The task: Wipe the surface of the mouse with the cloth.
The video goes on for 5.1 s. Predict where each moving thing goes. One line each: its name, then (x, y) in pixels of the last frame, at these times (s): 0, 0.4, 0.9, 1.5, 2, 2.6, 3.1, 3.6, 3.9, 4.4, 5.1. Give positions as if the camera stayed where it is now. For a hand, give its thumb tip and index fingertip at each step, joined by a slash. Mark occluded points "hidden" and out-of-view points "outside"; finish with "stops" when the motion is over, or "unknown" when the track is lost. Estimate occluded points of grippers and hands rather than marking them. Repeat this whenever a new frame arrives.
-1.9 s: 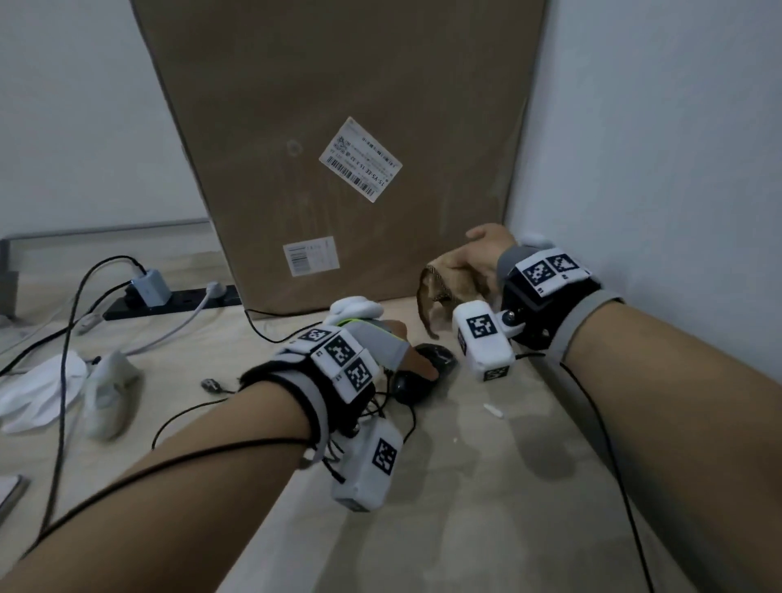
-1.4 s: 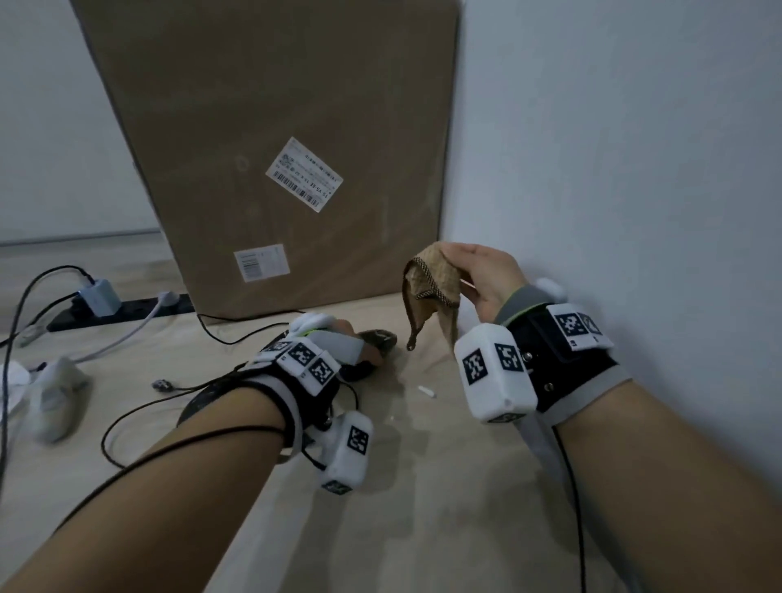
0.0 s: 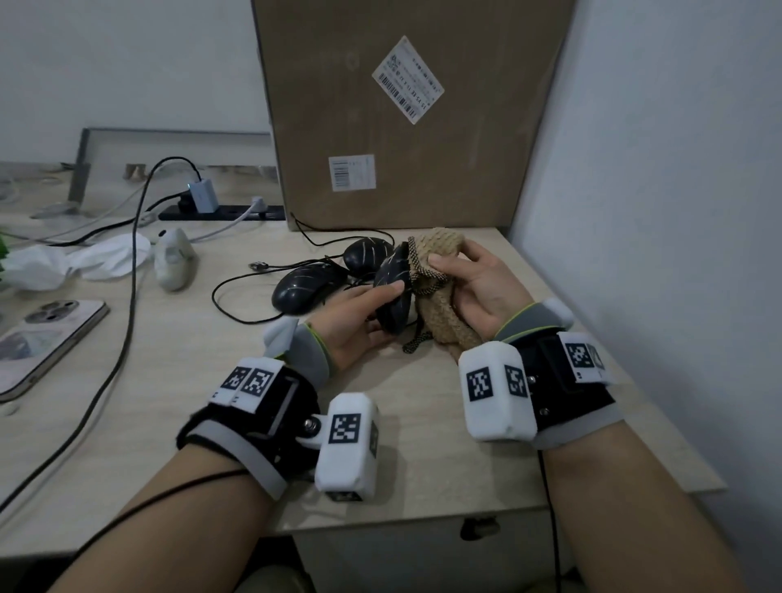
tan woven cloth: (437, 287) (440, 289) (438, 300) (427, 311) (450, 301) (430, 311) (428, 310) (434, 308) (418, 303) (424, 284) (441, 290)
glossy black mouse: (393, 287) (400, 286) (397, 284) (374, 266) (407, 290) (375, 265) (382, 272) (388, 284) (379, 272) (390, 288) (395, 258)
left hand: (402, 285)/(410, 288) (395, 272)/(409, 284) (386, 267)/(401, 275) (364, 258)/(384, 267) (399, 279)/(412, 284) (370, 259)/(381, 263) (371, 260)/(379, 258) (379, 272)/(384, 267) (371, 266)/(376, 264) (381, 268)/(386, 266) (385, 262)/(400, 250)
right hand: (427, 262)/(427, 242) (427, 262)/(425, 243) (422, 258)/(413, 244) (401, 281)/(398, 265) (431, 251)/(432, 238) (399, 293)/(407, 278) (402, 280)/(409, 268) (400, 281)/(408, 269) (391, 296)/(399, 281) (397, 284)/(405, 253) (415, 252)/(419, 237)

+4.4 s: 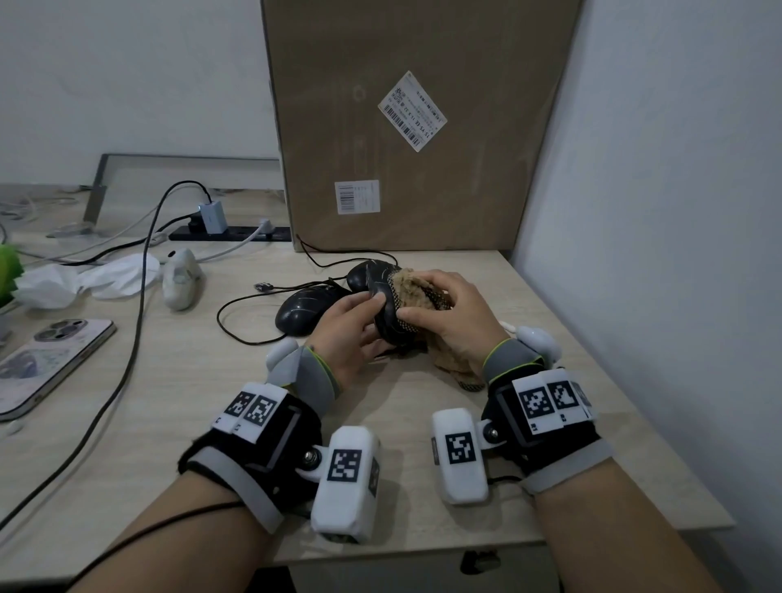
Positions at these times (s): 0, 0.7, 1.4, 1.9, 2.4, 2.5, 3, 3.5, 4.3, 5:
tan woven cloth: (425, 308) (442, 314) (437, 310) (436, 314) (443, 315) (450, 319) (453, 318) (463, 322) (454, 319) (464, 321)
glossy black mouse: (392, 311) (398, 281) (403, 296) (389, 290) (396, 300) (404, 307) (406, 312) stops
left hand: (383, 291)/(388, 289) (388, 286)/(402, 273) (395, 291)/(404, 288) (382, 281)/(395, 283) (395, 287)/(407, 291) (399, 290)/(411, 295) (405, 297)/(415, 305) stops
right hand: (398, 307)/(407, 277) (416, 277)/(421, 261) (415, 282)/(418, 269) (413, 289)/(416, 274) (426, 280)/(429, 264) (439, 274)/(444, 259) (435, 273)/(447, 267) (443, 271)/(453, 281) (425, 279)/(441, 289) (442, 275)/(461, 289)

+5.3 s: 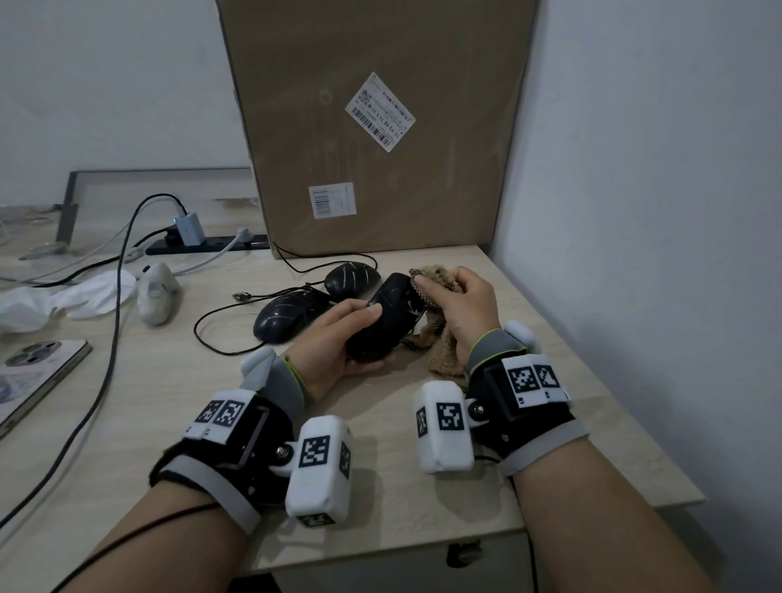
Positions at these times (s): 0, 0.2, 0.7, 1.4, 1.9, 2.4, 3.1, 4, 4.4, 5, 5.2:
tan woven cloth: (437, 318) (431, 318) (424, 319) (422, 316) (434, 313) (441, 319) (398, 315) (399, 317) (413, 313) (386, 310) (385, 318)
glossy black mouse: (386, 318) (378, 314) (375, 315) (384, 336) (379, 315) (385, 315) (365, 299) (351, 287) (375, 304) (343, 286) (334, 281)
left hand: (379, 308)/(385, 311) (374, 303)/(382, 304) (372, 302)/(380, 305) (388, 321)/(390, 319) (376, 304)/(381, 308) (377, 304)/(385, 310) (358, 294)/(368, 288) (366, 296)/(373, 292) (370, 311)/(376, 289) (354, 302)/(357, 287) (348, 295)/(344, 283)
right hand: (412, 277)/(431, 288) (403, 281)/(422, 290) (394, 287)/(416, 295) (387, 289)/(411, 299) (410, 273)/(420, 281) (424, 271)/(435, 286) (379, 307)/(385, 298) (373, 312)/(381, 298) (389, 289)/(398, 284) (369, 321)/(379, 296) (367, 322)/(377, 301)

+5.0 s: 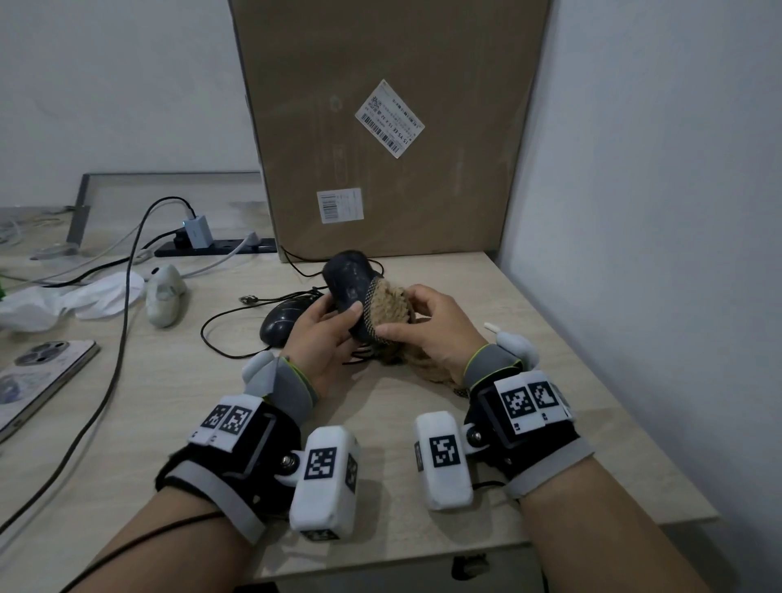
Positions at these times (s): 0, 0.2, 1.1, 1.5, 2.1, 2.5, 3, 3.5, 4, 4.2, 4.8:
tan woven cloth: (393, 315) (391, 323) (419, 299) (377, 310) (407, 280) (373, 302) (412, 304) (396, 312) (399, 315) (409, 306) (385, 323)
glossy black mouse: (351, 291) (342, 285) (394, 324) (349, 289) (388, 308) (353, 286) (393, 322) (358, 285) (362, 293) (382, 312) (349, 290)
left hand: (361, 307)/(364, 292) (356, 300)/(352, 287) (382, 309)/(387, 292) (347, 288)/(349, 281) (375, 299)/(387, 278) (364, 292)/(366, 271) (392, 315)/(398, 292) (355, 282)/(368, 275) (364, 295)/(373, 285) (384, 312)/(388, 294) (340, 284)/(365, 282)
right hand: (376, 326)/(386, 302) (374, 327)/(384, 306) (406, 289)/(409, 274) (376, 324)/(367, 303) (401, 284)/(404, 264) (372, 315)/(367, 283) (403, 280)/(389, 272) (378, 311)/(371, 297) (383, 307)/(381, 277) (391, 291)/(390, 264) (378, 326)/(364, 292)

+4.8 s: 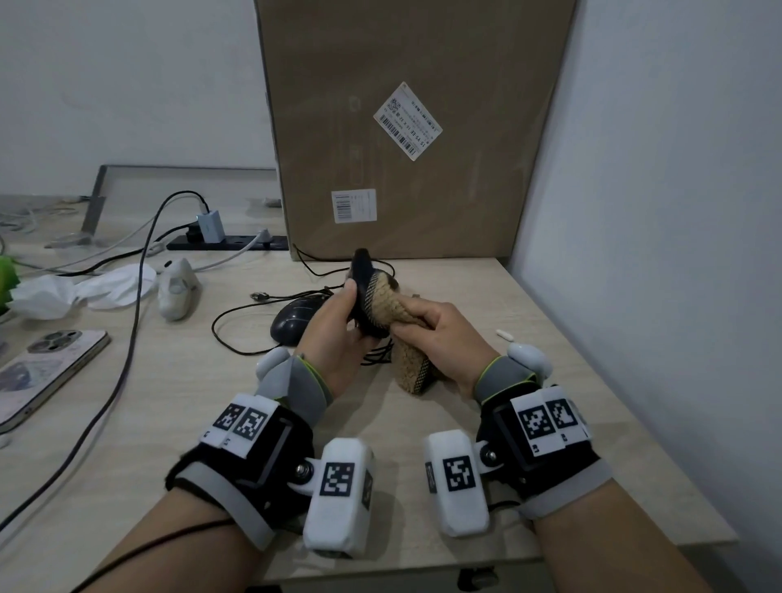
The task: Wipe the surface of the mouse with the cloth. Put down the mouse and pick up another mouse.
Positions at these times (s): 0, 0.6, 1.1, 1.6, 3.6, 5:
tan woven cloth: (398, 325) (430, 326) (404, 348) (422, 343) (630, 321) (448, 274)
glossy black mouse: (364, 291) (397, 307) (344, 282) (393, 305) (529, 386) (529, 386)
left hand: (355, 284)/(379, 283) (380, 294)/(408, 299) (352, 280)/(359, 278) (414, 327)/(388, 283) (542, 314)/(510, 330) (381, 264)/(374, 260)
right hand: (392, 328)/(379, 293) (417, 283)/(401, 276) (401, 321)/(385, 306) (416, 290)/(404, 278) (643, 263)/(647, 253) (455, 242)/(456, 229)

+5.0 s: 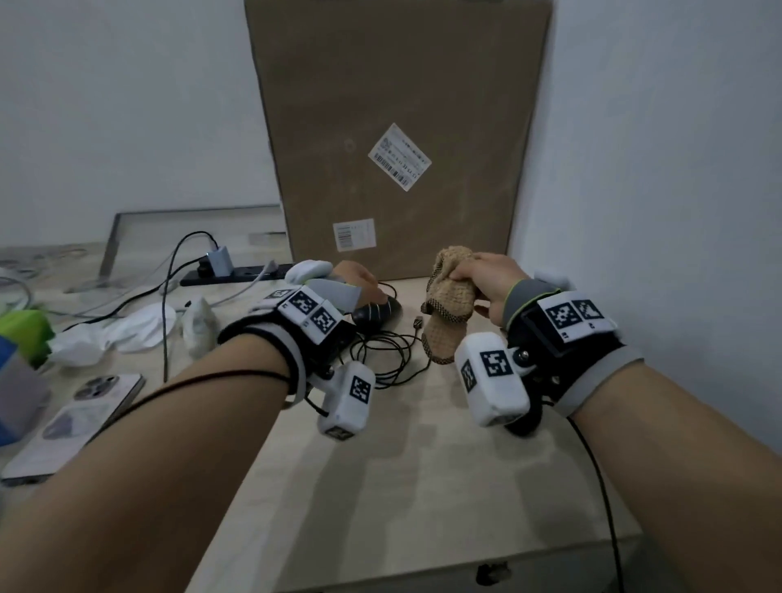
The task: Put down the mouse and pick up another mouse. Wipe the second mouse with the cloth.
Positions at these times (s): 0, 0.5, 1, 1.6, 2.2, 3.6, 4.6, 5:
tan woven cloth: (447, 302) (458, 295) (458, 279) (411, 317) (425, 341) (408, 368) (427, 355) (402, 375)
black wired mouse with light stripes: (375, 313) (369, 273) (364, 236) (350, 313) (374, 341) (350, 324) (387, 348) (355, 328)
right hand: (451, 275)/(451, 261) (460, 269)/(459, 265) (458, 251)/(457, 250) (411, 281)/(405, 280) (412, 309)/(416, 291) (389, 344)/(388, 332) (411, 317)/(414, 311) (378, 358)/(383, 346)

